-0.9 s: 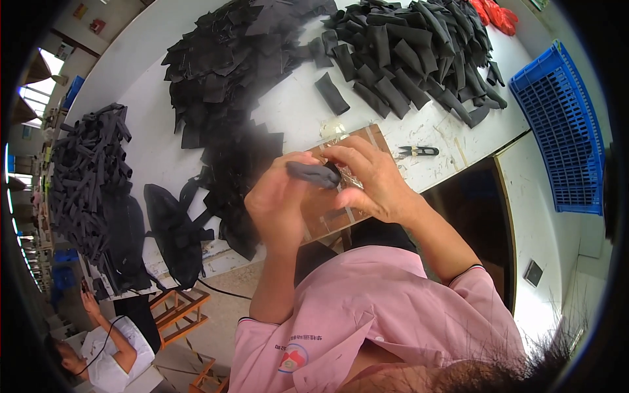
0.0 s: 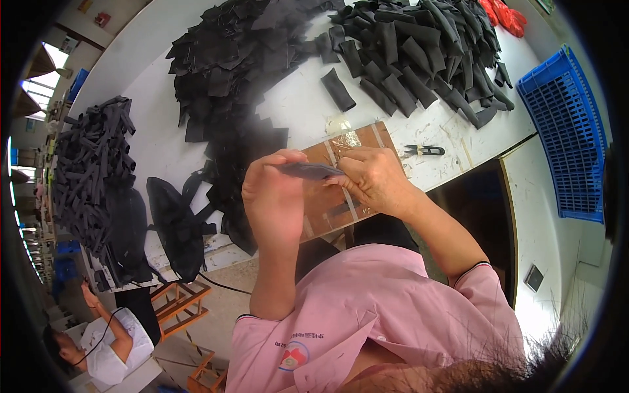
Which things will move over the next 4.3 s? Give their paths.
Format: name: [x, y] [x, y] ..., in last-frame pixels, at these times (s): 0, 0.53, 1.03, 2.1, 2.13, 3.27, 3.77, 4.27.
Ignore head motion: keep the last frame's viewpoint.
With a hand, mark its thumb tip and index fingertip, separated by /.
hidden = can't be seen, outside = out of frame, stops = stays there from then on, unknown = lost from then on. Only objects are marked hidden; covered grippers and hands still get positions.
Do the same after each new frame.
dark gray fabric sleeve: [309, 171] [346, 87] [415, 46] [401, 54] stops
dark gray fabric sleeve: hidden hidden hidden [309, 206] [311, 204] [335, 202] [328, 196] [323, 163]
pile of dark fabric sleeves: [427, 54] [422, 49] [462, 36] [461, 49] stops
left hand: [288, 173]/[300, 162] [278, 177]/[274, 166] [275, 163]/[270, 159] [312, 218]/[313, 214] [313, 219]/[313, 215] [326, 219]/[323, 198] [321, 201]/[313, 193] [298, 159]/[316, 145]
right hand: [332, 185]/[348, 179] [366, 83]/[354, 71] [433, 45]/[423, 31] [319, 231]/[321, 213] [319, 228]/[321, 213] [338, 192]/[337, 202] [338, 192]/[344, 194] [330, 145]/[333, 164]

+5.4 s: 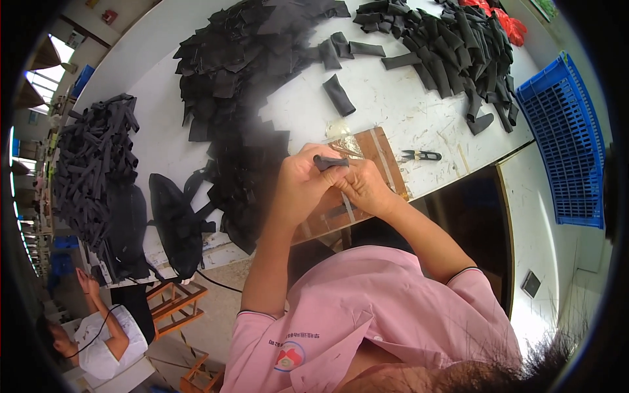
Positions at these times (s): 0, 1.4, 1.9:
dark gray fabric sleeve: [330, 162] [310, 168] [308, 165]
left hand: [346, 167]/[345, 163] [273, 169]/[280, 161] [282, 159]/[286, 152]

